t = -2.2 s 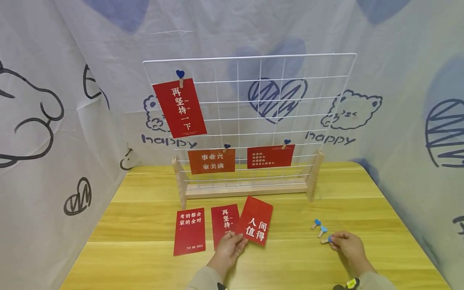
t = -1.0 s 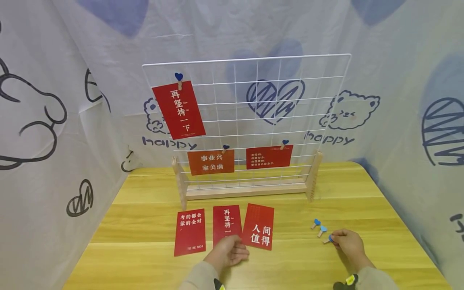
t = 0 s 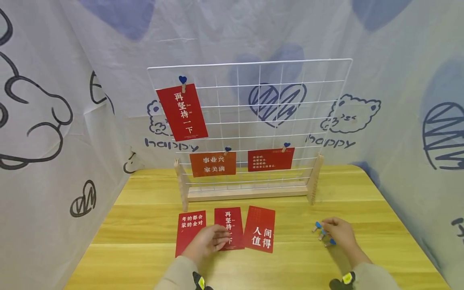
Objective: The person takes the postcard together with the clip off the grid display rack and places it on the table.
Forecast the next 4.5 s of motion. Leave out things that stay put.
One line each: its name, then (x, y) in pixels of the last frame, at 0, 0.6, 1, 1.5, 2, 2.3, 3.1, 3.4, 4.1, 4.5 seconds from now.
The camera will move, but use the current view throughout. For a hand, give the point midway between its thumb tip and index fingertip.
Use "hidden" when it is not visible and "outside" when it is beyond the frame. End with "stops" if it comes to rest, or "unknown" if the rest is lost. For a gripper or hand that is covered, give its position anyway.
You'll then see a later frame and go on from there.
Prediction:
left hand: (224, 223) (207, 206) (198, 197) (185, 181) (177, 162) (174, 152) (174, 138) stops
right hand: (316, 219) (289, 207) (272, 194) (254, 171) (240, 149) (232, 137) (212, 109) (202, 99) (188, 83) (185, 82)

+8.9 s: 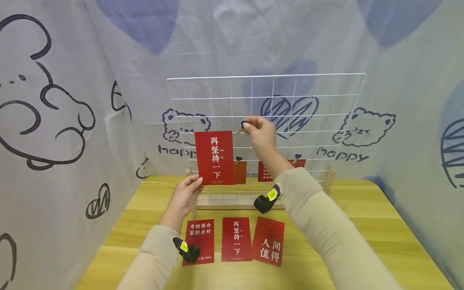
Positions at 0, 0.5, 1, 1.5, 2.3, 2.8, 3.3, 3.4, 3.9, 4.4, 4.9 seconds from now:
red postcard reading 再坚持一下: (215, 158) (217, 169) (229, 184) (241, 194) (260, 212) (272, 225) (287, 237) (289, 238) (297, 248) (303, 251) (304, 252)
dark blue heart clip: (241, 126) (263, 140) (282, 161) (299, 180) (322, 221) (337, 244) (349, 258) (349, 260) (344, 269) (340, 269) (338, 269)
left hand: (202, 176) (205, 187) (215, 201) (227, 211) (245, 225) (257, 237) (270, 246) (272, 248) (279, 255) (284, 257) (287, 257)
right hand: (241, 124) (262, 136) (281, 157) (296, 176) (318, 215) (333, 234) (343, 250) (343, 253) (337, 261) (332, 260) (331, 263)

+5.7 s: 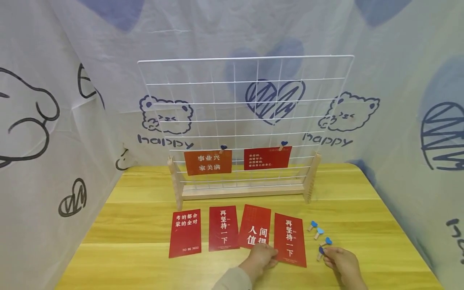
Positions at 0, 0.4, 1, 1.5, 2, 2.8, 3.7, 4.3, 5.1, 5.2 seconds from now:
left hand: (274, 247) (272, 245) (271, 242) (262, 234) (245, 225) (215, 211) (190, 194) (184, 180) (184, 174) (184, 174)
right hand: (317, 246) (318, 246) (320, 242) (306, 232) (286, 223) (261, 205) (244, 171) (232, 156) (223, 146) (222, 146)

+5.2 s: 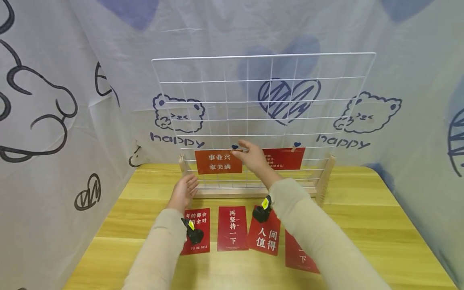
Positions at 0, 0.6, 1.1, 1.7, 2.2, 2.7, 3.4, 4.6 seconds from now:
orange postcard reading 事业兴家美满: (218, 162) (218, 162) (218, 162) (218, 164) (217, 165) (217, 168) (218, 175) (220, 200)
dark blue heart clip: (234, 147) (234, 147) (234, 148) (234, 149) (235, 149) (241, 148) (244, 154) (255, 179)
left hand: (194, 173) (198, 170) (198, 171) (198, 171) (197, 171) (196, 175) (197, 181) (199, 204)
right hand: (234, 145) (232, 143) (232, 145) (232, 146) (234, 146) (240, 145) (243, 151) (254, 174)

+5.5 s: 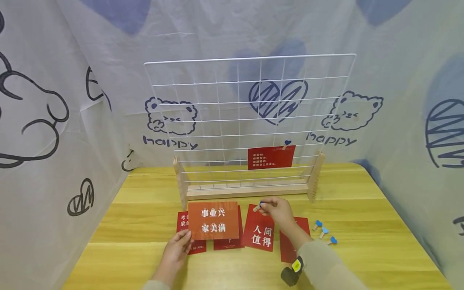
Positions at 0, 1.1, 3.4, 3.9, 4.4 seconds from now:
orange postcard reading 事业兴家美满: (213, 221) (216, 238) hidden hidden (221, 274)
dark blue heart clip: (259, 206) (291, 233) hidden (328, 274) (328, 274)
left hand: (193, 226) (196, 245) unknown
right hand: (258, 199) (290, 224) unknown

